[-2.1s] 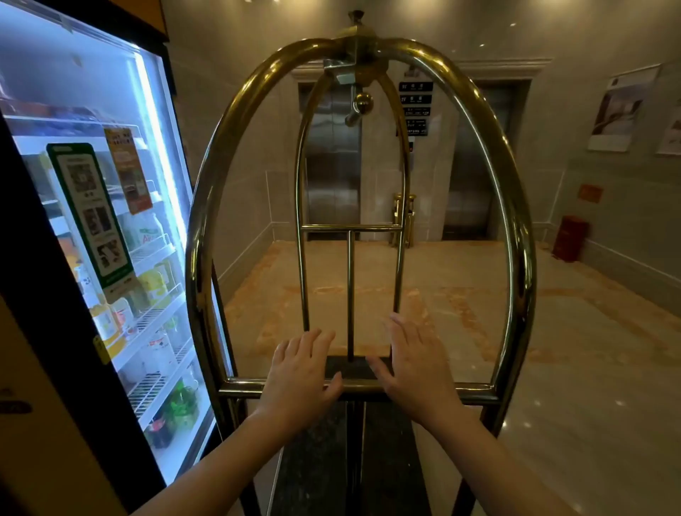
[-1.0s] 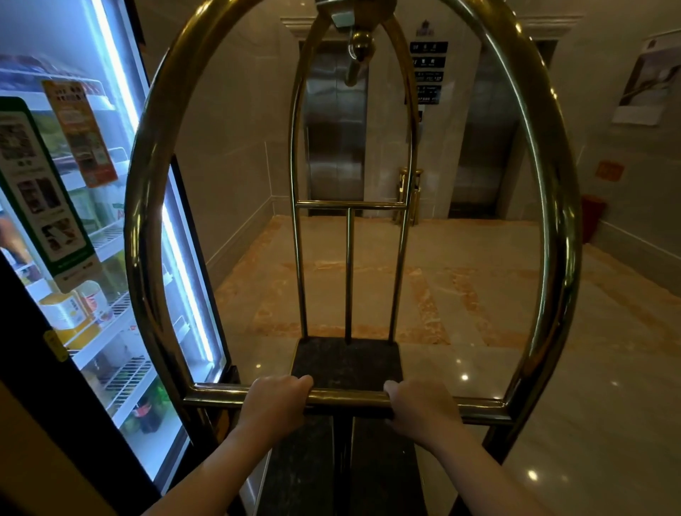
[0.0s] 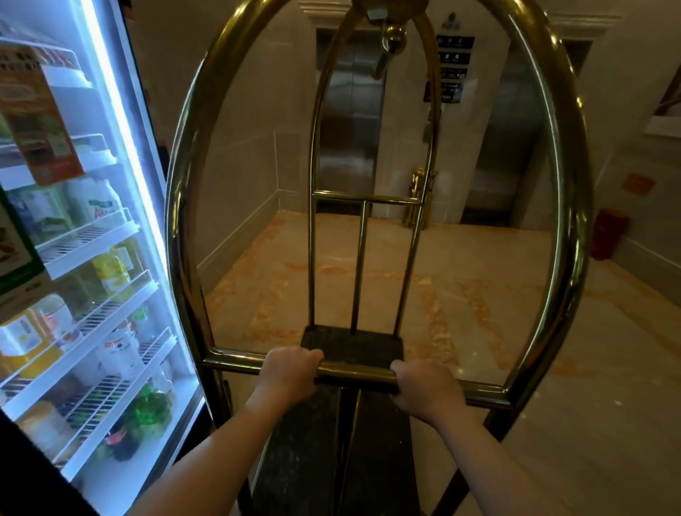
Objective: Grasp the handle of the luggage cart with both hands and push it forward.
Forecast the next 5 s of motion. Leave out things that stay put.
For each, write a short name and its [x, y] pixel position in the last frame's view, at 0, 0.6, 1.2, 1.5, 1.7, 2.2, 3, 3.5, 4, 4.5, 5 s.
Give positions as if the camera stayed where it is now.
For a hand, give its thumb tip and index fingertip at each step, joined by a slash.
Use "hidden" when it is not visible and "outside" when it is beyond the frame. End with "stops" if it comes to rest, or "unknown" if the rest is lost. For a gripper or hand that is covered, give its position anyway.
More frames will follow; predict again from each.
brass luggage cart: [356, 285] [377, 245] [374, 218] [367, 203] [365, 196] [366, 184] [364, 168] [363, 160] [363, 155] [359, 149] [359, 146]
left hand: [320, 369]/[319, 362] [360, 313]/[359, 307] [357, 272]/[356, 267] [352, 252]/[351, 247] [351, 241]/[350, 238] [353, 222]/[352, 219] [356, 197]/[354, 195] [354, 187]/[353, 185] [353, 179]/[353, 177] [351, 172]/[351, 170] [352, 167]/[351, 166]
right hand: [388, 384]/[395, 381] [412, 318]/[415, 315] [396, 275]/[400, 272] [386, 254]/[390, 250] [383, 244]/[387, 241] [381, 224]/[384, 222] [376, 200]/[380, 198] [374, 188]/[377, 186] [371, 180]/[374, 178] [368, 173]/[370, 171] [367, 167]/[369, 166]

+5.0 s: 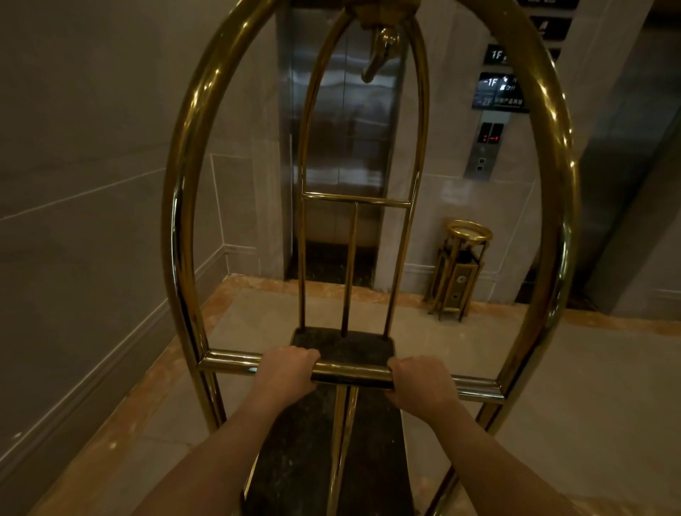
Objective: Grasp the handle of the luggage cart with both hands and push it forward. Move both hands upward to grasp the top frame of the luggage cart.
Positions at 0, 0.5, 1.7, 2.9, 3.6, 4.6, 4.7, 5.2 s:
brass luggage cart: [349, 287] [359, 245] [352, 200] [351, 193] [351, 182] [354, 177] stops
left hand: [318, 373]/[318, 365] [333, 311]/[336, 305] [334, 240]/[335, 236] [340, 203]/[338, 198] [290, 159]/[280, 149] stops
right hand: [381, 380]/[389, 370] [383, 314]/[390, 308] [368, 245]/[372, 243] [369, 235]/[371, 232] [363, 232]/[368, 227] [429, 171]/[443, 152] stops

